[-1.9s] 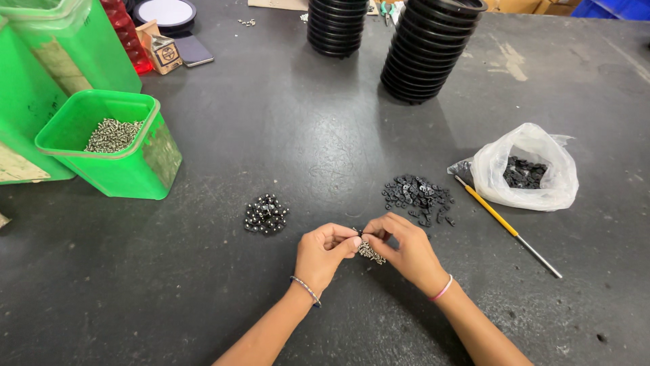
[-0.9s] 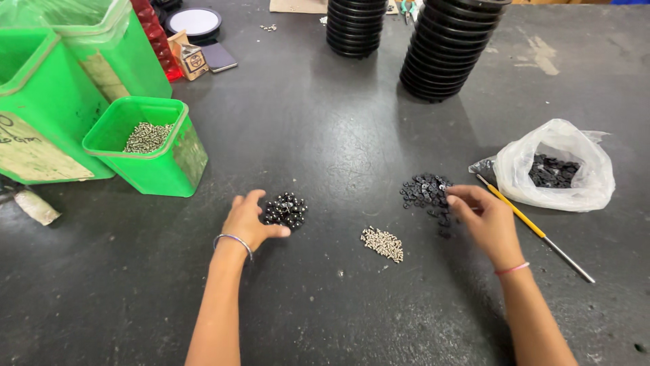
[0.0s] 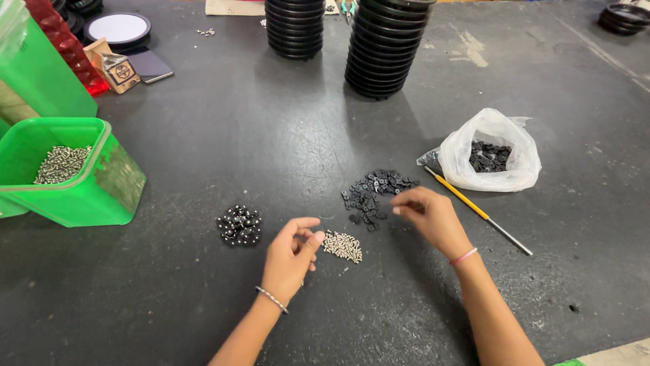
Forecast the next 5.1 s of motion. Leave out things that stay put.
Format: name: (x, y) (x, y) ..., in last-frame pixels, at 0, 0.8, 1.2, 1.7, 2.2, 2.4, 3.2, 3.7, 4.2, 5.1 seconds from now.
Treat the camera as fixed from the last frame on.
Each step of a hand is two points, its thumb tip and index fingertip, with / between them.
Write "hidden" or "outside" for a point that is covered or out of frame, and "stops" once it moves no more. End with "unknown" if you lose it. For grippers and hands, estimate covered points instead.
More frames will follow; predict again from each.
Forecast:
small black plastic clip: hidden (342, 240) (334, 236) (336, 234) (339, 234) (338, 234) (341, 235) (347, 237) (331, 230) (328, 229)
left hand: (322, 237)/(319, 224) (339, 246)/(336, 240) (334, 241)/(331, 236) (333, 240)/(333, 236) (335, 241)/(335, 236) (335, 242)/(335, 236) (340, 242)/(339, 238) (342, 244)/(343, 238) (325, 232)/(324, 229) (328, 232)/(330, 228)
right hand: (396, 211)/(396, 202) (353, 242)/(350, 233) (364, 245)/(359, 237) (367, 241)/(364, 234) (369, 242)/(361, 232) (367, 241)/(360, 234) (350, 241)/(352, 235) (355, 242)/(349, 233) (371, 234)/(364, 225) (359, 230)/(358, 223)

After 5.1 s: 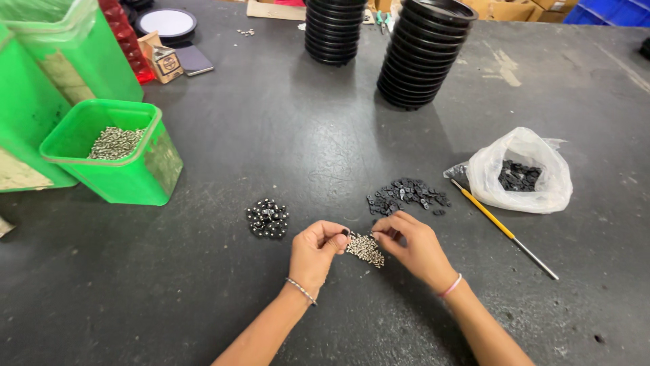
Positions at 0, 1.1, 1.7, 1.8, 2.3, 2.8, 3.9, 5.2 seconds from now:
small black plastic clip: (345, 233) (360, 241) (308, 208) (291, 200) (263, 199) (275, 197) hidden hidden
small black plastic clip: hidden hidden hidden hidden hidden (376, 223) (364, 239) (351, 224)
left hand: (345, 236)/(347, 232) (359, 246)/(354, 242) (299, 208)/(299, 204) (283, 201)/(282, 198) (259, 202)/(254, 195) (271, 199)/(270, 194) (355, 249)/(355, 236) (348, 227)/(348, 223)
right hand: (377, 237)/(376, 230) (369, 245)/(363, 237) (401, 216)/(397, 199) (407, 214)/(404, 200) (378, 232)/(378, 220) (380, 229)/(380, 220) (370, 241)/(367, 235) (394, 227)/(393, 221)

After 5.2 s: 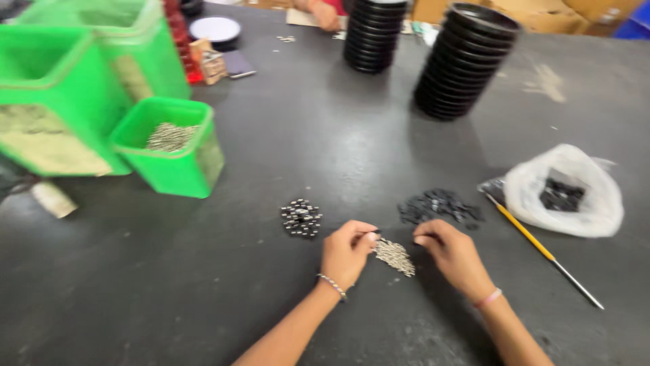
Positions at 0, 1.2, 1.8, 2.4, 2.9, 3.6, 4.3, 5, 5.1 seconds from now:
small black plastic clip: (376, 232) (372, 240) (367, 241) (376, 246) (379, 245) (385, 249) (374, 239) (366, 238) (366, 235)
left hand: (373, 235)/(373, 230) (368, 245)/(368, 238) (367, 247)/(366, 235) (373, 253)/(373, 244) (376, 252)/(371, 238) (381, 256)/(381, 238) (367, 240)/(369, 237) (362, 239)/(366, 230) (363, 238)/(366, 227)
right hand: (420, 238)/(419, 232) (408, 253)/(402, 244) (398, 252)/(396, 244) (397, 250)/(395, 246) (391, 254)/(390, 248) (396, 257)/(393, 242) (409, 262)/(404, 253) (407, 257)/(407, 255) (407, 254)/(407, 251)

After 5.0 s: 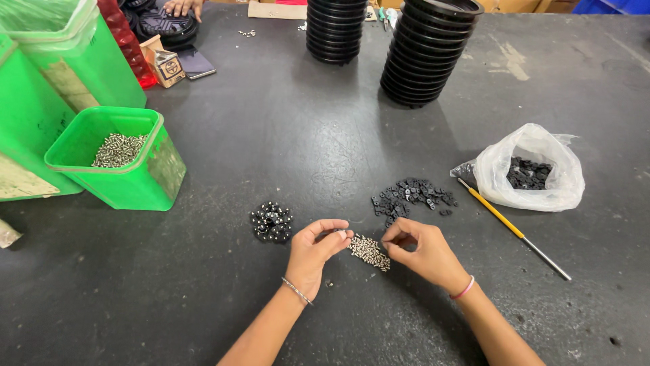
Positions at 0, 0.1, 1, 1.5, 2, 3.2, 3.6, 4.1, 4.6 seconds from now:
small black plastic clip: (346, 232) (346, 229) (363, 238) (363, 238) (365, 241) (291, 202) hidden hidden hidden
small black plastic clip: hidden hidden hidden hidden hidden hidden (388, 232) (368, 233) (349, 234)
left hand: (342, 233)/(346, 224) (343, 232)/(345, 221) (352, 238)/(356, 231) (361, 245)/(357, 239) (365, 249)/(362, 245) (287, 209)/(283, 204) (286, 211)/(278, 210) (356, 243)/(351, 238) (346, 235)/(345, 231)
right hand: (388, 246)/(389, 244) (389, 244)/(388, 241) (375, 245)/(371, 236) (376, 243)/(374, 236) (375, 245)/(374, 240) (411, 213)/(408, 199) (391, 236)/(392, 229) (378, 241)/(375, 229) (380, 244)/(377, 238)

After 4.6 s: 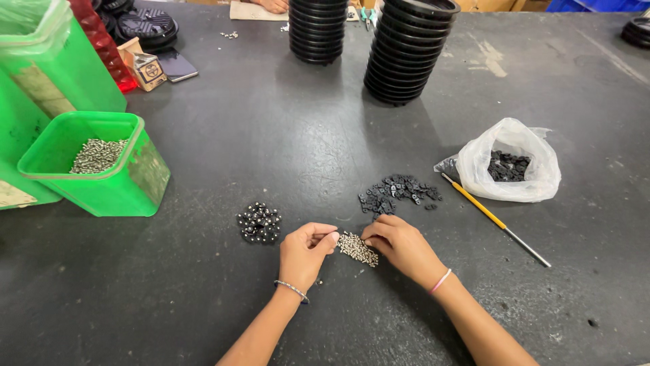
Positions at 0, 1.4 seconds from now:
small black plastic clip: (338, 233) (360, 237)
left hand: (335, 234)/(334, 229) (355, 243)/(356, 238)

